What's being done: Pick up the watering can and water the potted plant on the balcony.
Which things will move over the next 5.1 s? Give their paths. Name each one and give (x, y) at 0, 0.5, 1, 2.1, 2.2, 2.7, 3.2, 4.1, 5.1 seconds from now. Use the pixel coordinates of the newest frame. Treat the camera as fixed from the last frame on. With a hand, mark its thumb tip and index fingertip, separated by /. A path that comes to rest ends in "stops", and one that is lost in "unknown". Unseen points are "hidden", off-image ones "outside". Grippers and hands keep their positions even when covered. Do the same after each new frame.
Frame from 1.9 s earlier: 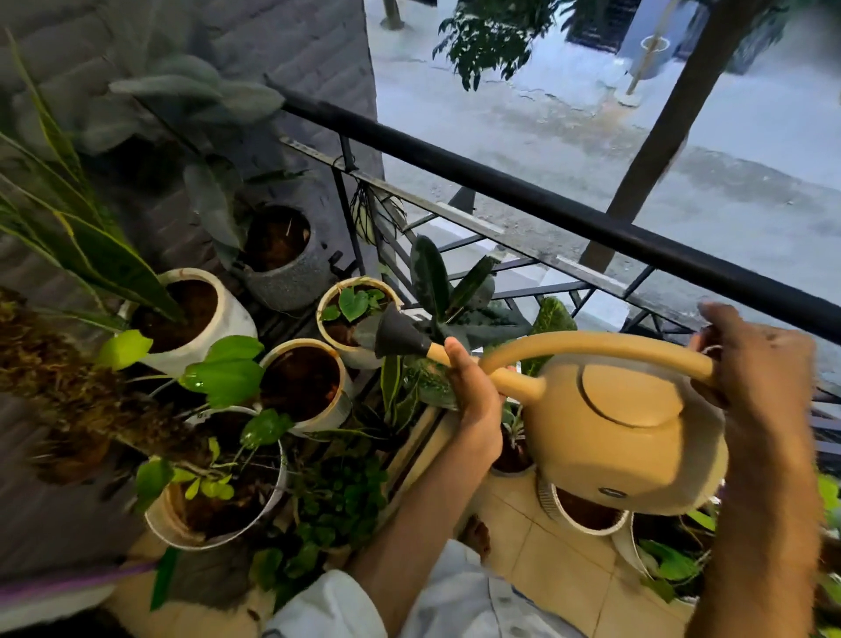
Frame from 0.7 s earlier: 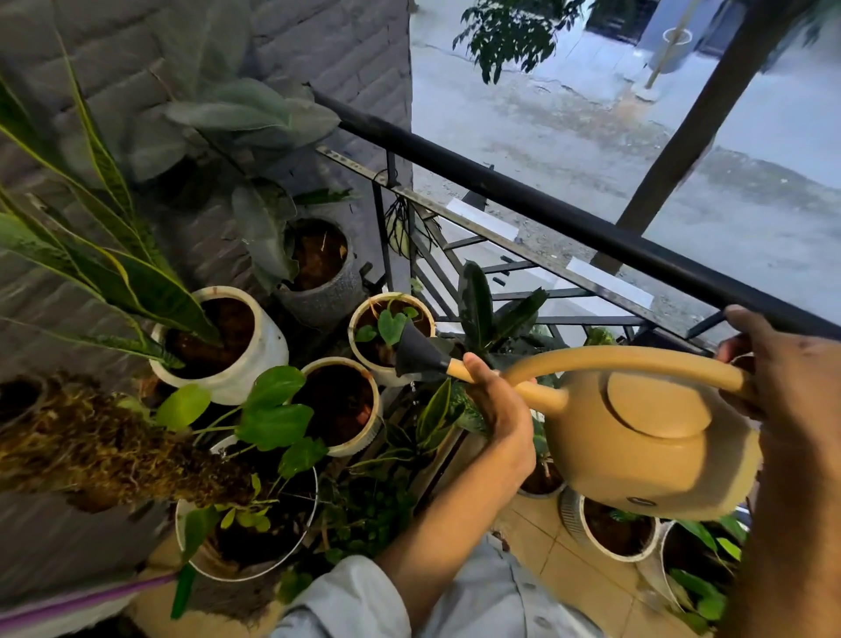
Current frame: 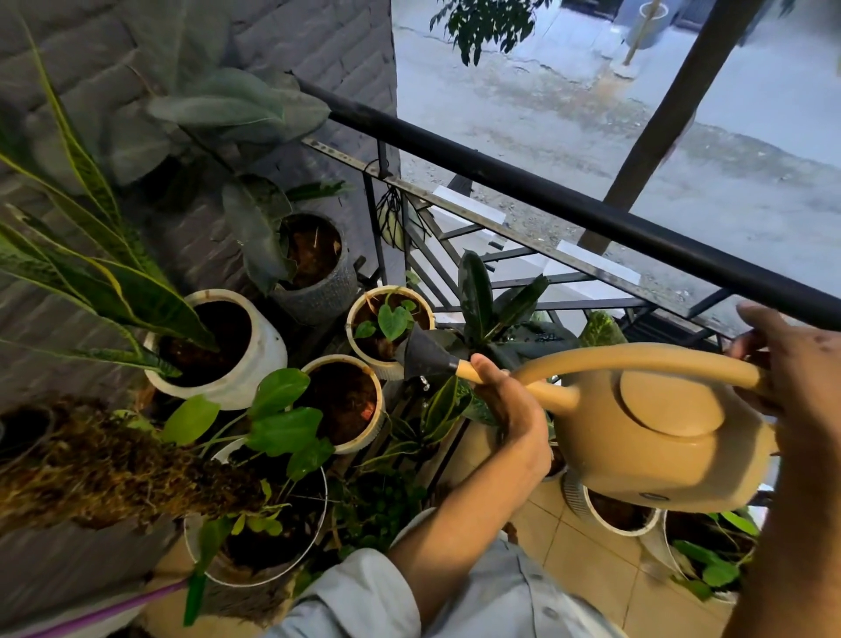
yellow watering can: (649, 426) (637, 420) (678, 400) (729, 333) (723, 320) (689, 289) (673, 307) (689, 339) (773, 356)
left hand: (488, 358)/(487, 364) (477, 342)/(492, 362) (529, 293)/(509, 315) (565, 241)/(567, 266) (562, 232)/(563, 256) (540, 208)/(555, 236) (518, 247)/(534, 269) (535, 263)/(529, 294) (633, 253)/(589, 282)
right hand: (756, 294)/(737, 356) (744, 300)/(725, 348) (828, 293)/(802, 341) (832, 206)/(799, 254) (828, 196)/(797, 240) (791, 161)/(758, 210) (751, 180)/(730, 228) (794, 211)/(770, 261) outside

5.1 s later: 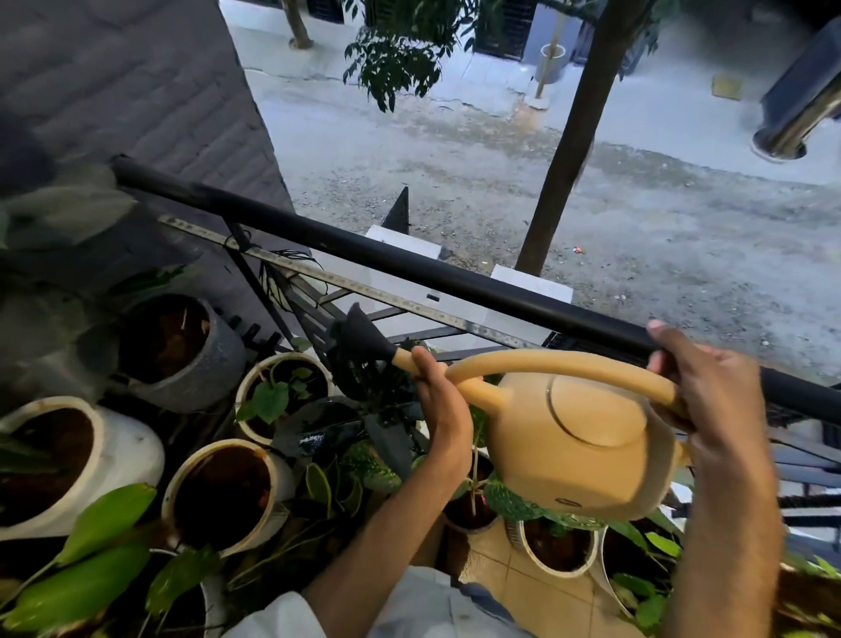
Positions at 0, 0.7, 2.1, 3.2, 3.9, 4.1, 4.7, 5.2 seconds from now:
yellow watering can: (572, 434) (549, 442) outside outside outside outside outside outside
left hand: (423, 340)/(425, 355) (427, 263)/(450, 296) (620, 500)/(614, 509) (614, 512)/(625, 532) (590, 481)/(600, 502) (580, 473)/(588, 495) (564, 504)/(570, 523) (589, 535)/(588, 550)
right hand: (651, 319)/(640, 367) (653, 463)/(649, 426) outside outside (814, 635)/outside (790, 630)/outside outside outside

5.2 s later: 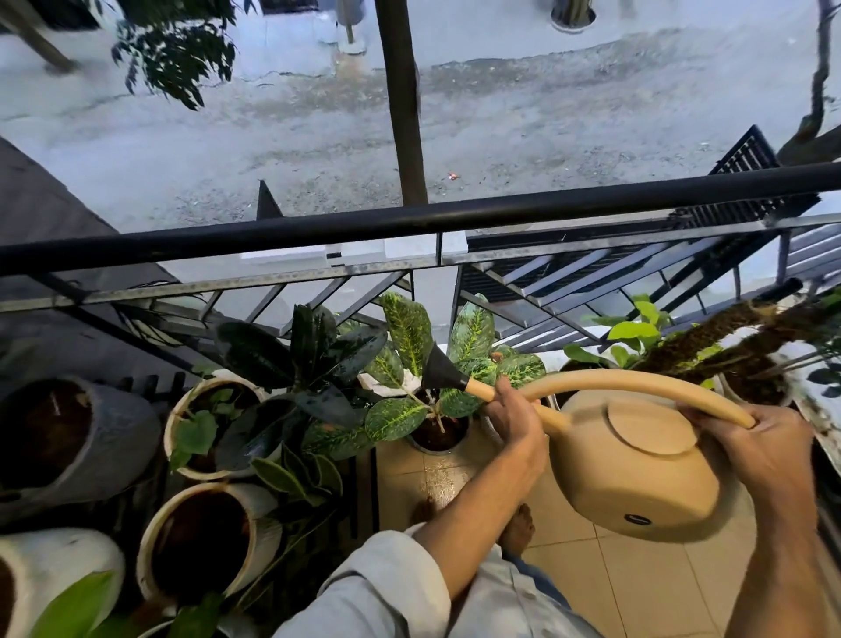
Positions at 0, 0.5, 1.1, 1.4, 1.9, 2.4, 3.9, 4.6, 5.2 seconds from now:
yellow watering can: (631, 455) (651, 443) (662, 429) (678, 425) (699, 411) (684, 364) (817, 344) outside outside
left hand: (504, 380)/(512, 393) (517, 391)/(524, 402) (525, 379)/(535, 390) (535, 375)/(546, 388) (550, 361)/(555, 374) (526, 323)/(524, 335) (654, 312)/(645, 333) (716, 326)/(705, 344) (686, 324)/(683, 335)
right hand: (678, 411)/(689, 412) (684, 394)/(700, 394) (698, 381)/(709, 382) (714, 375)/(723, 371) (743, 368)/(748, 367) (723, 307)/(741, 319) outside outside outside

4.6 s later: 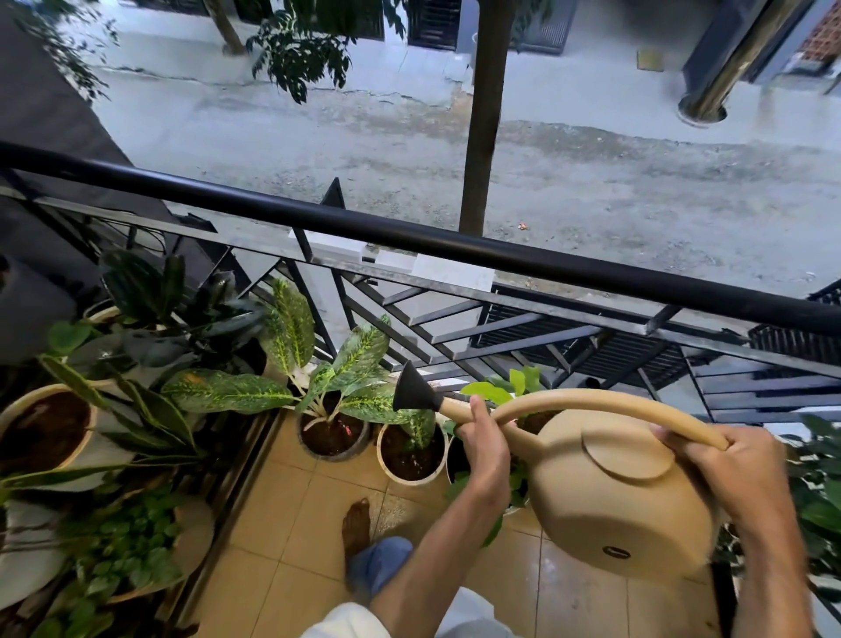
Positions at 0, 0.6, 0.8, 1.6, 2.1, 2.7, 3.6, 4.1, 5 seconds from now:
yellow watering can: (615, 480) (583, 457) (582, 453) (636, 479) (659, 498) (686, 593) outside (718, 636) outside
left hand: (476, 397)/(485, 419) (451, 385)/(466, 401) (452, 381)/(465, 399) (505, 380)/(508, 399) (533, 376)/(532, 391) (586, 413)/(574, 425) (660, 450)/(641, 453) (656, 429)/(639, 440) (632, 442)/(619, 453)
right hand: (652, 437)/(666, 452) (615, 411)/(630, 425) (615, 407)/(631, 421) (690, 438)/(703, 449) (737, 466)/(749, 485) (797, 601)/(815, 637) outside outside outside

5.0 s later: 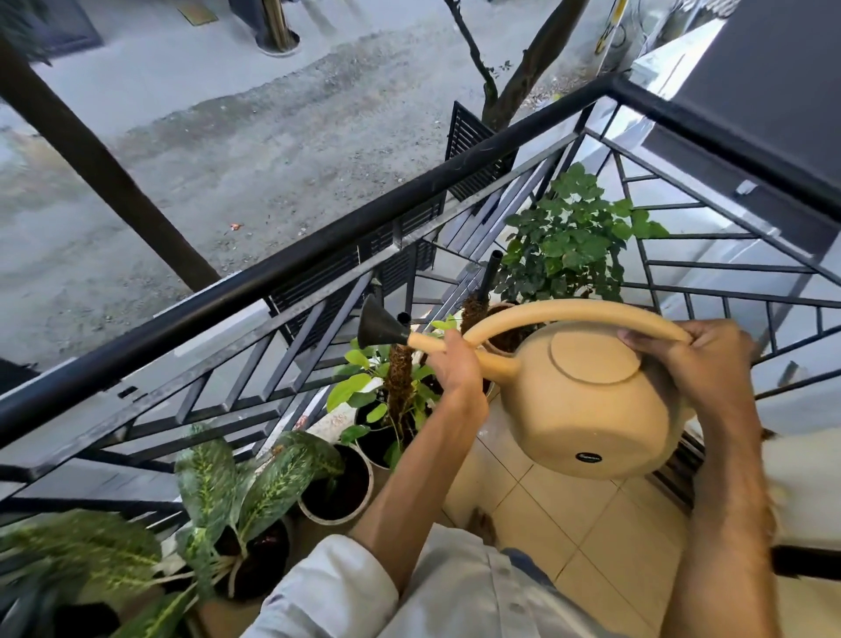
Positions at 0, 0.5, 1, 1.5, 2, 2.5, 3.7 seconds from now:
yellow watering can: (586, 388) (582, 398) (592, 364) (604, 344) (611, 322) (647, 293) (642, 300)
left hand: (456, 334)/(455, 345) (462, 356)/(459, 368) (471, 356)/(479, 362) (488, 343)/(501, 350) (504, 312)/(521, 322) (533, 297)/(554, 304) (534, 304)/(545, 318)
right hand: (620, 335)/(635, 335) (611, 343)/(624, 345) (606, 321)/(613, 320) (622, 321)/(646, 327) (643, 307)/(677, 297) (674, 256)/(702, 274) (653, 260)/(687, 272)

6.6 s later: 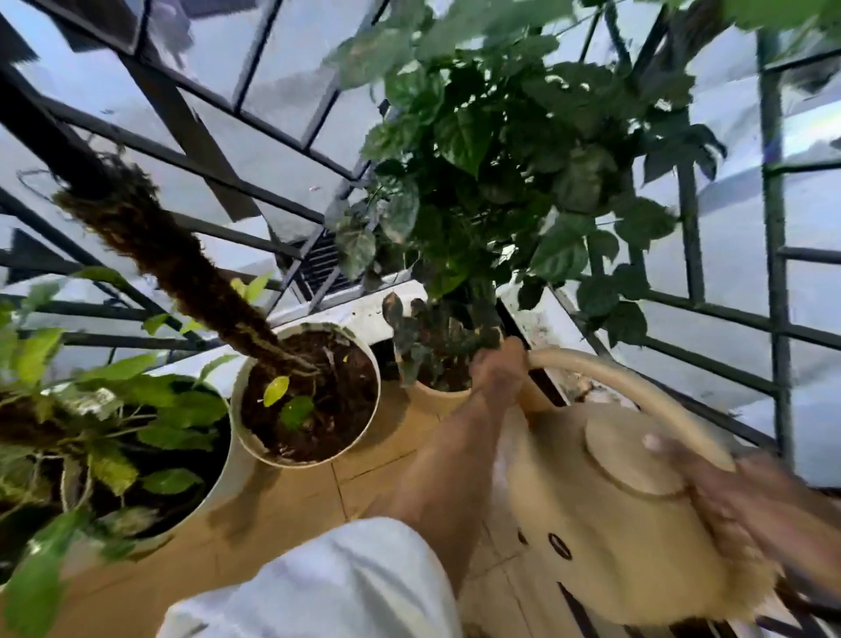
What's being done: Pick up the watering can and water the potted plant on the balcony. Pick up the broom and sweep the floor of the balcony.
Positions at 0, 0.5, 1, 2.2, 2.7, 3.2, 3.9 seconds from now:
yellow watering can: hidden hidden (619, 511) (654, 571) (654, 571) (654, 571) hidden

